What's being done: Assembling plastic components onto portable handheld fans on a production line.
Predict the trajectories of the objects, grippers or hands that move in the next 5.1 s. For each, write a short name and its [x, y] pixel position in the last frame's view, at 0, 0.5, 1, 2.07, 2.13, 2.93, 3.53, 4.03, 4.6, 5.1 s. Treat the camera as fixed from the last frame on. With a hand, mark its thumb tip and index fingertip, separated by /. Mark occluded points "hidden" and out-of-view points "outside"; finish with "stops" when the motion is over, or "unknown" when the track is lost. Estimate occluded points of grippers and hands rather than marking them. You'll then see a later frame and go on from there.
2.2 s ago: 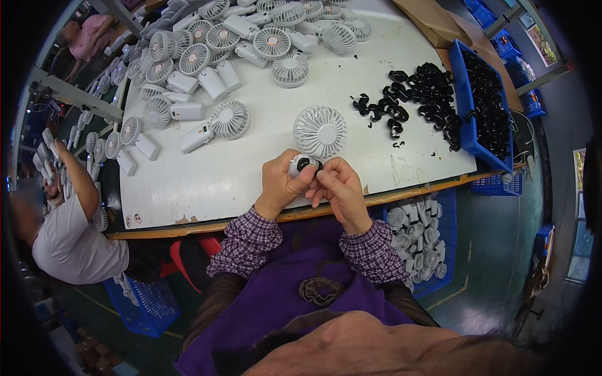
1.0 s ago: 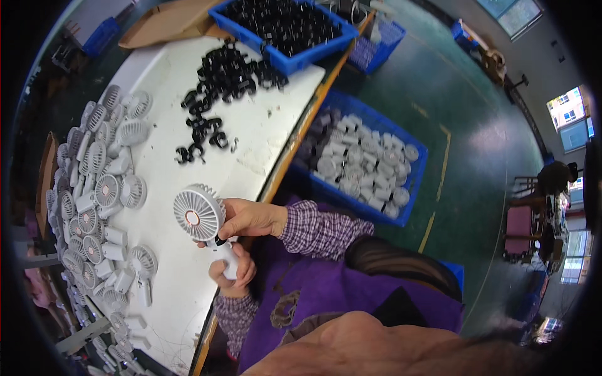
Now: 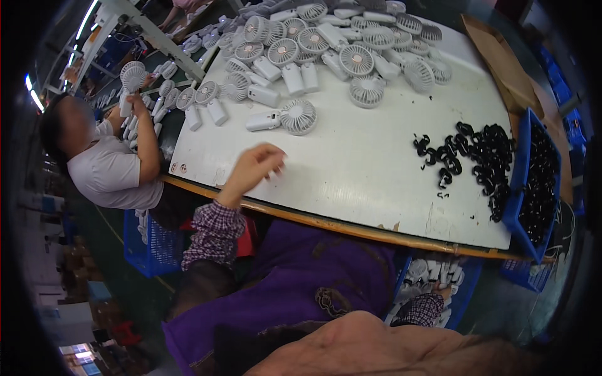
white handheld fan: [286, 118] [300, 127] [365, 186] [360, 157] [359, 156] [374, 149] [375, 163] [382, 178] [411, 214] hidden
black plastic clip: hidden hidden hidden hidden [447, 158] [391, 179] [364, 180] [372, 187] [386, 211] hidden
left hand: [280, 159]/[283, 156] [292, 140]/[287, 124] [355, 203]/[346, 189] [351, 170]/[354, 169] [351, 170]/[354, 170] [363, 174]/[366, 168] [369, 187]/[361, 181] [369, 173]/[382, 212] [371, 217]/[382, 239] [379, 221]/[378, 228]
right hand: [452, 283]/[447, 286] [458, 258]/[454, 254] [370, 178]/[380, 164] [453, 167]/[455, 166] [453, 165]/[456, 163] [402, 185]/[406, 182] [372, 200]/[371, 197] [394, 165]/[409, 142] [399, 223]/[392, 190] [424, 294]/[434, 296]

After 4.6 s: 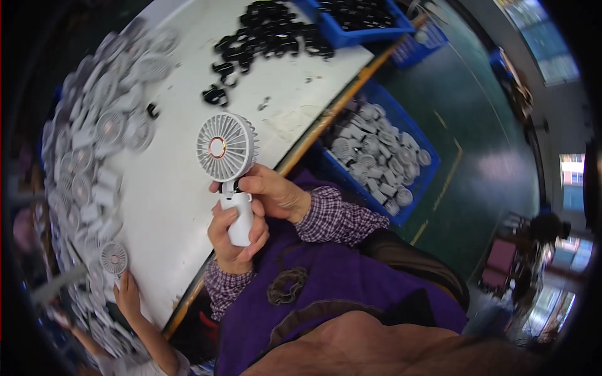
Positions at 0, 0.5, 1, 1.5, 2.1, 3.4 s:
white handheld fan: [114, 258] [114, 258] [114, 258] [123, 259] [170, 216] [126, 217]
black plastic clip: [151, 111] [151, 111] [151, 111] [151, 111] [151, 111] [177, 192]
left hand: [229, 205]/[259, 202] [246, 191]/[255, 193] [109, 210]/[106, 202] [150, 247]/[132, 238] [209, 208]/[215, 200] [170, 210]/[170, 195]
right hand: [243, 183]/[217, 168] [375, 154]/[382, 144] [345, 146]/[343, 145] [357, 111]/[352, 111] [177, 195]/[165, 173] [187, 190]/[188, 189]

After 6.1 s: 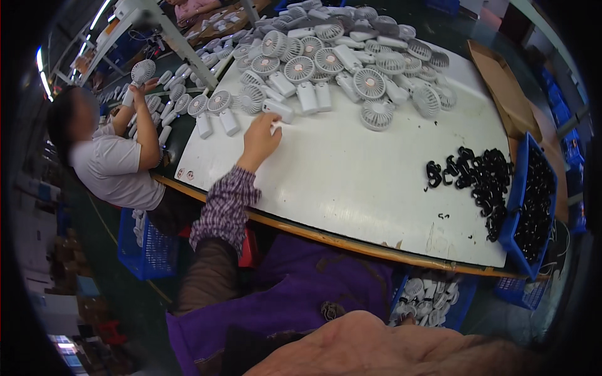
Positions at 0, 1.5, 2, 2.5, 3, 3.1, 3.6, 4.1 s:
white handheld fan: [263, 103] [381, 223] [368, 198] [366, 171] [370, 163] [381, 166] [393, 180] [399, 200]
black plastic clip: hidden hidden hidden hidden [454, 189] [432, 198] [379, 201] [384, 207]
left hand: [298, 131]/[301, 120] [366, 232]/[360, 236] [353, 198]/[354, 210] [353, 187]/[359, 186] [363, 183]/[366, 180] [373, 186]/[376, 183] [383, 206]/[377, 202] [383, 188]/[387, 222]
right hand: [481, 313]/[478, 312] [385, 220]/[396, 201] [454, 184]/[454, 185] [455, 183]/[458, 185] [457, 190]/[456, 193] [442, 202]/[440, 202] [385, 219]/[382, 218] [409, 202]/[422, 178]

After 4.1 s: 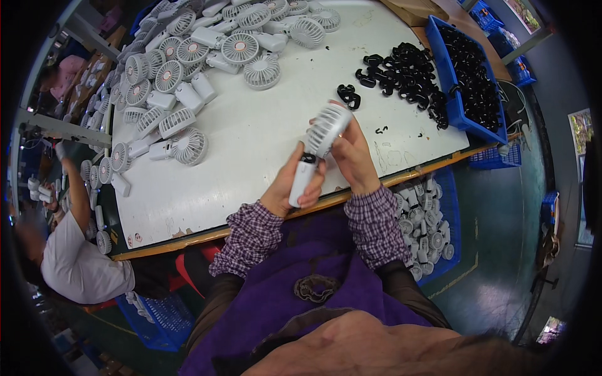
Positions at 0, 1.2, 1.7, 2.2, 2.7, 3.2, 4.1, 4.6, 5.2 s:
white handheld fan: [317, 149] [379, 158] [364, 161] [361, 222] [332, 233] [323, 257] [342, 196] [361, 198] hidden
black plastic clip: [309, 159] [372, 168] [357, 173] [343, 205] hidden hidden [338, 204] hidden hidden
left hand: [298, 142]/[322, 170] [364, 183]/[374, 193] [350, 187]/[364, 197] [333, 202]/[339, 191] [325, 209]/[331, 197] [321, 237]/[327, 221] [337, 228]/[339, 228] [350, 230]/[352, 233] [332, 228]/[334, 227]
right hand: [330, 140]/[330, 108] [391, 170]/[366, 149] [375, 177]/[350, 154] [371, 190]/[352, 140] [319, 198]/[312, 153] [303, 237]/[295, 187] [365, 158]/[351, 150] [368, 216]/[357, 191] [428, 222]/[436, 220]

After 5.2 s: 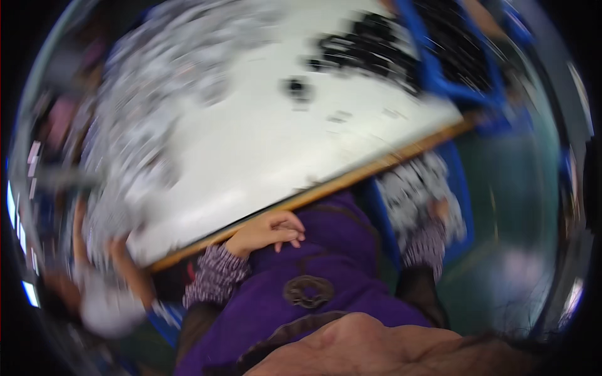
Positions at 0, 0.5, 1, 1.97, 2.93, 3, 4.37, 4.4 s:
white handheld fan: hidden hidden [154, 213] [234, 181] [219, 144] [224, 142] [274, 158] [273, 159]
black plastic clip: hidden hidden hidden hidden [306, 89] [301, 90] [253, 182] [246, 176]
left hand: [294, 234]/[299, 231] [133, 210]/[132, 206] [140, 226]/[131, 207] [245, 203]/[223, 185] [211, 167]/[220, 161] [216, 164]/[225, 159] [243, 166]/[263, 181] [243, 164]/[264, 182]
right hand: [429, 198]/[439, 195] [393, 194]/[389, 195] [281, 211]/[274, 205] [207, 195]/[199, 161] [312, 94]/[312, 94] [311, 94]/[310, 95] [277, 156]/[274, 130] [272, 154]/[268, 127]

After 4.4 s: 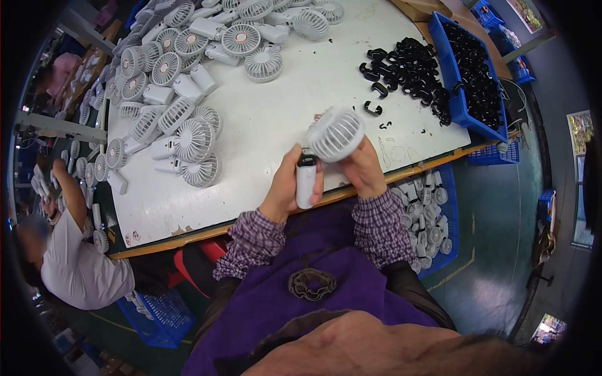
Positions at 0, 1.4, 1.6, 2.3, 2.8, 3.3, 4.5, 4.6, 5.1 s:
white handheld fan: [186, 142] [186, 142] [186, 142] [205, 146] [319, 164] [281, 139] [321, 142] [316, 144] [371, 151]
black plastic clip: [373, 110] [373, 110] [373, 110] [373, 110] [373, 110] [364, 110] [318, 156] [312, 156] [360, 161]
left hand: [304, 149]/[322, 170] [326, 213]/[330, 219] [285, 215]/[290, 214] [205, 177]/[182, 158] [312, 185]/[300, 179] [272, 153]/[285, 153] [306, 148]/[338, 172] [307, 173]/[329, 180] [348, 180]/[366, 195]
right hand: [345, 143]/[335, 119] [420, 228]/[429, 228] [425, 210]/[422, 210] [440, 183]/[435, 182] [319, 161]/[325, 131] [365, 117]/[369, 114] [326, 113]/[328, 99] [339, 129]/[330, 111] [380, 169]/[355, 144]

